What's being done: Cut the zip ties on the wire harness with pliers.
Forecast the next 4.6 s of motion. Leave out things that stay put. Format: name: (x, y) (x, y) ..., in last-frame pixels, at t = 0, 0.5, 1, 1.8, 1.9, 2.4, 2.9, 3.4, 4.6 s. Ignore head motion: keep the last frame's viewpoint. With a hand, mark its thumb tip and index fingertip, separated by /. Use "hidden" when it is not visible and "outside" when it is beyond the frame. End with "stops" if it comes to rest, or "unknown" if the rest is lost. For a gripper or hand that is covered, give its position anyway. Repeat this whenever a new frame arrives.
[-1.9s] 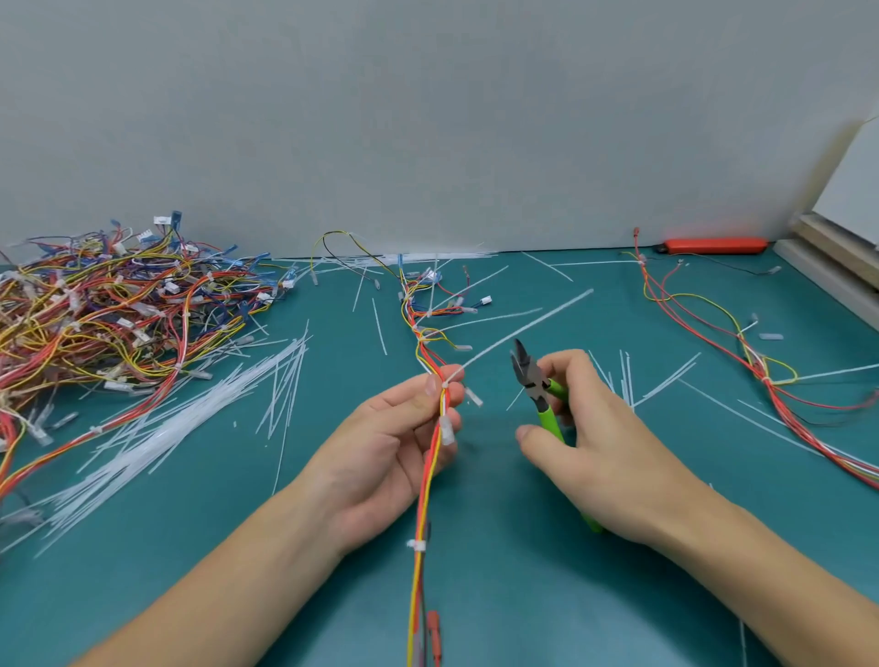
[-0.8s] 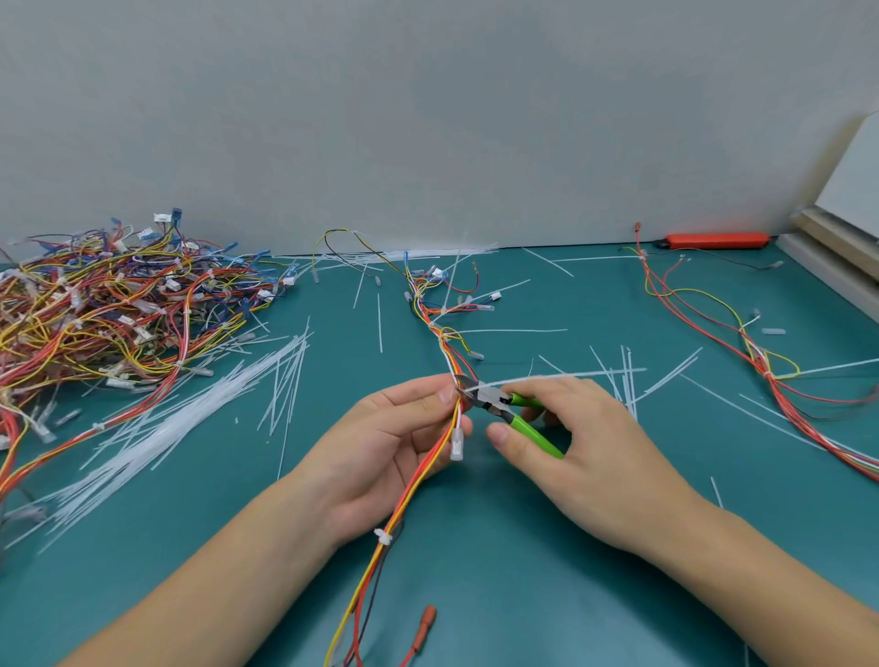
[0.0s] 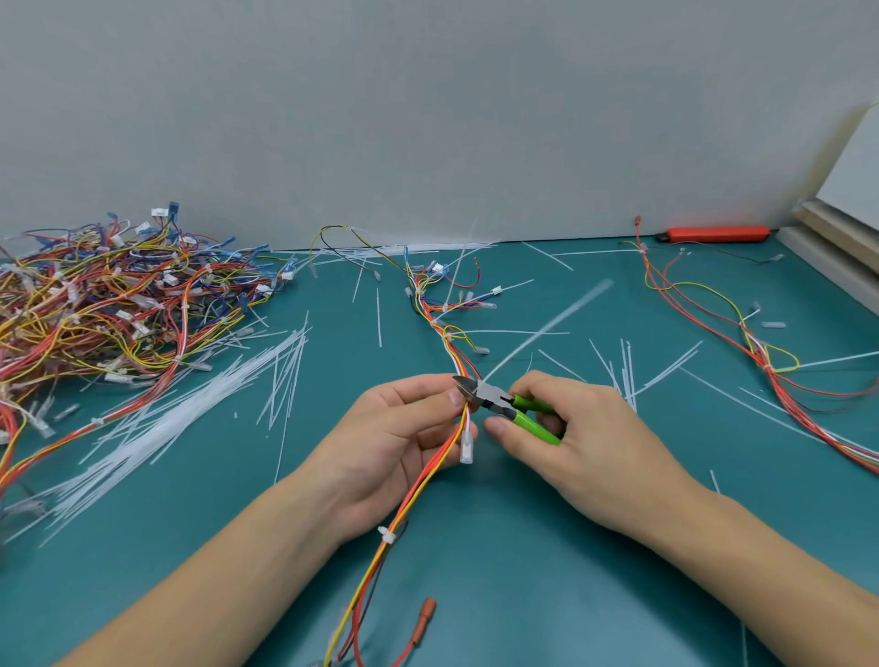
red and yellow wire harness: (467, 402) (471, 403) (473, 404) (475, 407) (476, 407) (476, 408) (476, 412) stops
left hand: (465, 404)/(482, 395) (469, 408)/(482, 391) (478, 411)/(482, 392) (471, 411)/(481, 393) (476, 412)/(481, 399) (476, 414)/(480, 393) (475, 416)/(479, 396) (485, 418)/(479, 393) (483, 420)/(479, 397)
right hand: (495, 422)/(516, 420) (498, 422)/(514, 418) (499, 425)/(527, 425) (497, 422)/(519, 423) (501, 423)/(522, 423) (505, 427)/(516, 422) (502, 427)/(520, 426) (502, 431)/(516, 425) (505, 431)/(530, 433)

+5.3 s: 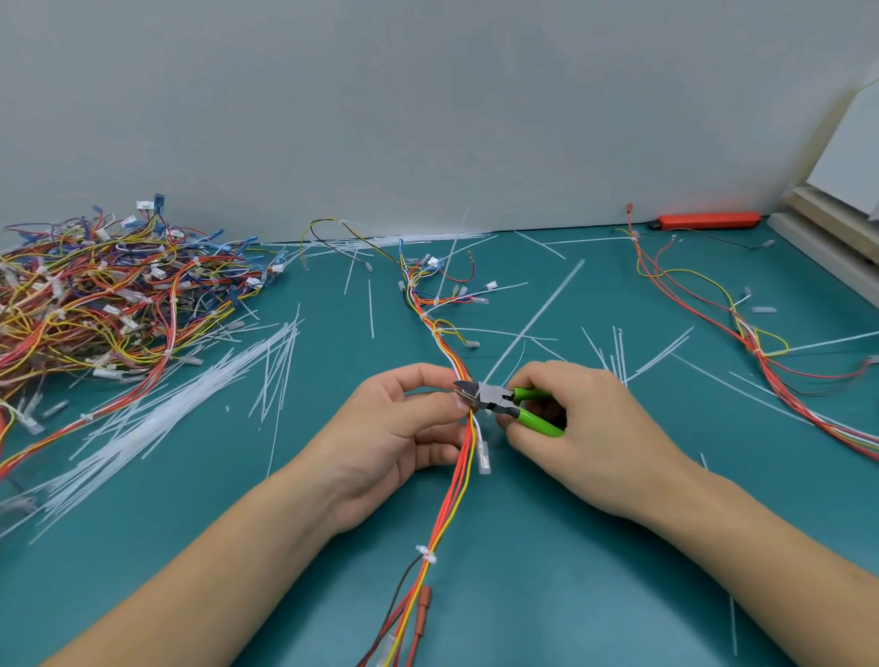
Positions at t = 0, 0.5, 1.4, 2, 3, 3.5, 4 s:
right hand: (504, 418)/(515, 418) (503, 419)/(520, 421) (506, 420)/(516, 421) (501, 418)/(518, 418) (501, 416)/(529, 425) (501, 419)/(508, 411) (502, 416)/(534, 425)

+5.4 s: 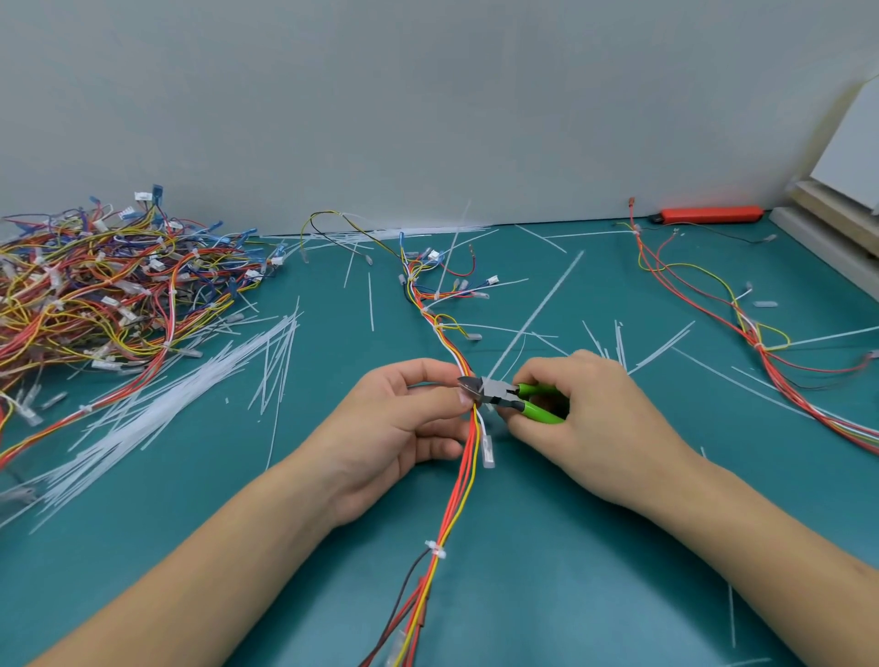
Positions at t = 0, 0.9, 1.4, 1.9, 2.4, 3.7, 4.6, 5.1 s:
green-handled cutting pliers: (519, 399) (522, 399) (520, 398) (524, 399) (522, 399) (521, 399) (525, 400) (547, 370)
left hand: (472, 400)/(467, 392) (477, 405)/(472, 392) (474, 403)/(471, 392) (478, 402)/(475, 382) (476, 404)/(468, 392) (472, 404)/(471, 395) (473, 404)/(475, 393) (476, 403)/(484, 390)
right hand: (505, 411)/(521, 413) (501, 407)/(532, 416) (502, 410)/(507, 401) (507, 409)/(535, 416) (511, 412)/(517, 411) (507, 413)/(514, 410) (506, 411)/(542, 417) (516, 371)/(559, 396)

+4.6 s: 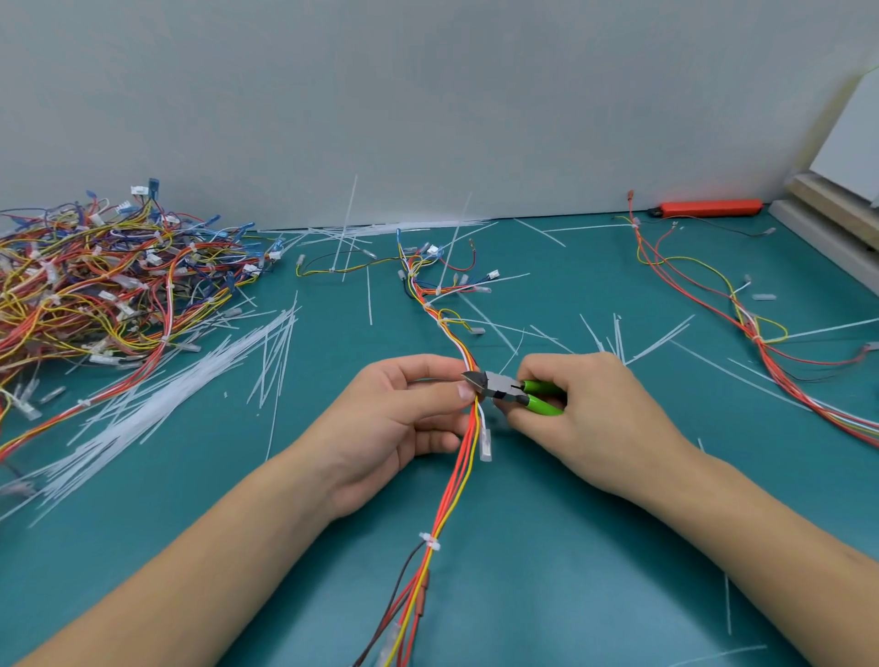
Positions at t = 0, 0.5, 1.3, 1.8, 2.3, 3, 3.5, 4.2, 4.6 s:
green-handled cutting pliers: (523, 393) (546, 363) (532, 373) (518, 410) (551, 367) (535, 380) (555, 358) (519, 346) (507, 360)
red and yellow wire harness: (477, 396) (474, 396) (492, 416) (469, 421) (464, 411) (460, 428) (477, 417) (453, 386) (459, 391)
left hand: (472, 397)/(473, 386) (474, 396)/(483, 382) (496, 451)/(500, 435) (459, 360)/(473, 386) (458, 369)/(471, 352) (468, 389)/(489, 384) (466, 369)/(478, 383) (429, 341)/(444, 339) (438, 346)/(457, 348)
right hand: (504, 404)/(540, 410) (514, 364)/(557, 389) (492, 397)/(478, 377) (485, 428)/(479, 425) (511, 375)/(506, 374) (509, 386)/(520, 400) (525, 354)/(523, 360) (517, 396)/(504, 339) (510, 386)/(490, 339)

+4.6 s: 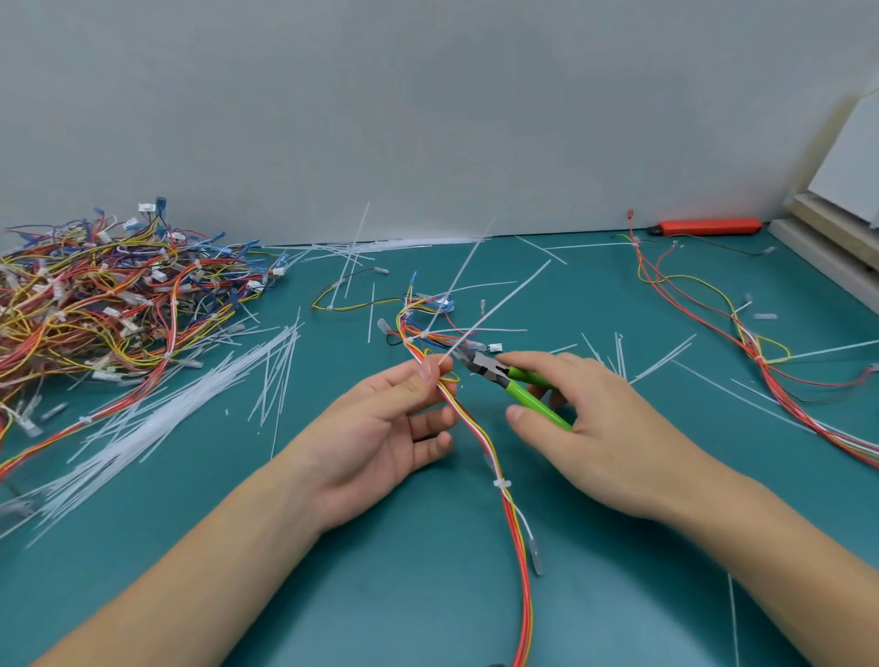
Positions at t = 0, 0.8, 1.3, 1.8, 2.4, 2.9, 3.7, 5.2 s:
green-handled cutting pliers: (508, 380) (504, 390) (507, 392) (505, 399) (505, 399) (509, 403) stops
red and yellow wire harness: (460, 411) (475, 426) (484, 429) (486, 439) (475, 448) (479, 451) stops
left hand: (440, 366)/(459, 368) (446, 381)/(462, 390) (454, 389)/(468, 393) (454, 403)/(459, 404) (452, 411)/(464, 399) (458, 412)/(464, 403) (459, 412)/(454, 407) (461, 413)/(467, 398)
right hand: (512, 407)/(492, 358) (516, 426)/(488, 382) (516, 427)/(490, 381) (503, 427)/(490, 392) (502, 432)/(490, 388) (502, 428)/(499, 401) (495, 424)/(513, 426) (498, 423)/(521, 420)

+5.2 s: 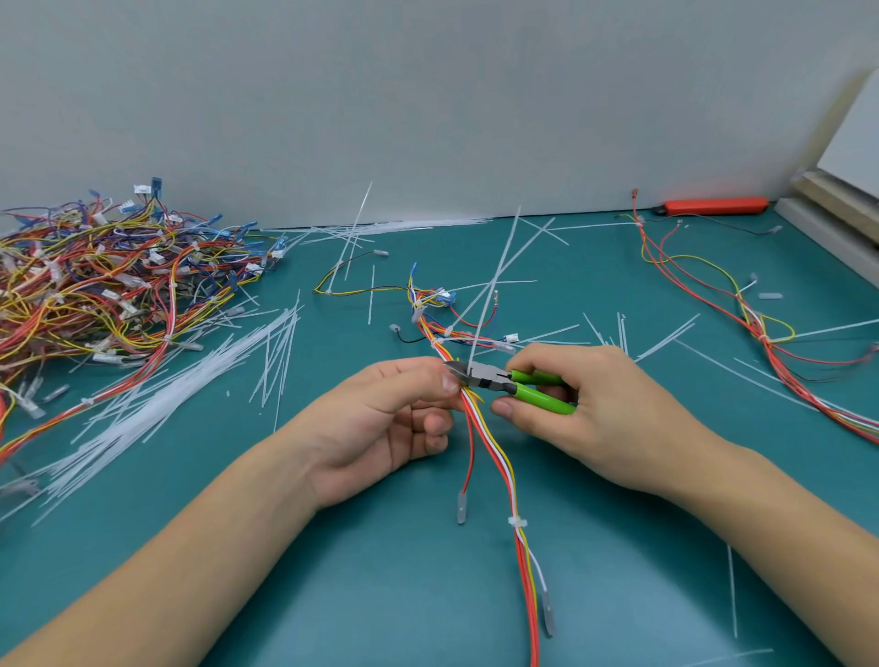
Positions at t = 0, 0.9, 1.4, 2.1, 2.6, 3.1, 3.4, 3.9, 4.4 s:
green-handled cutting pliers: (514, 384) (541, 338) (542, 352) (557, 348) (556, 356) (562, 394) (552, 403) (547, 394) (527, 360)
red and yellow wire harness: (485, 432) (493, 431) (470, 411) (458, 406) (460, 408) stops
left hand: (462, 391)/(469, 378) (468, 388)/(476, 384) (442, 368)/(441, 368) (433, 366)/(443, 353) stops
right hand: (499, 401)/(522, 399) (523, 355)/(519, 366) (543, 384)/(532, 353) (571, 344)/(545, 372) (576, 359)/(530, 378) (577, 375)/(557, 400) (548, 389)/(554, 399) (565, 452)/(555, 404) (599, 393)/(529, 371)

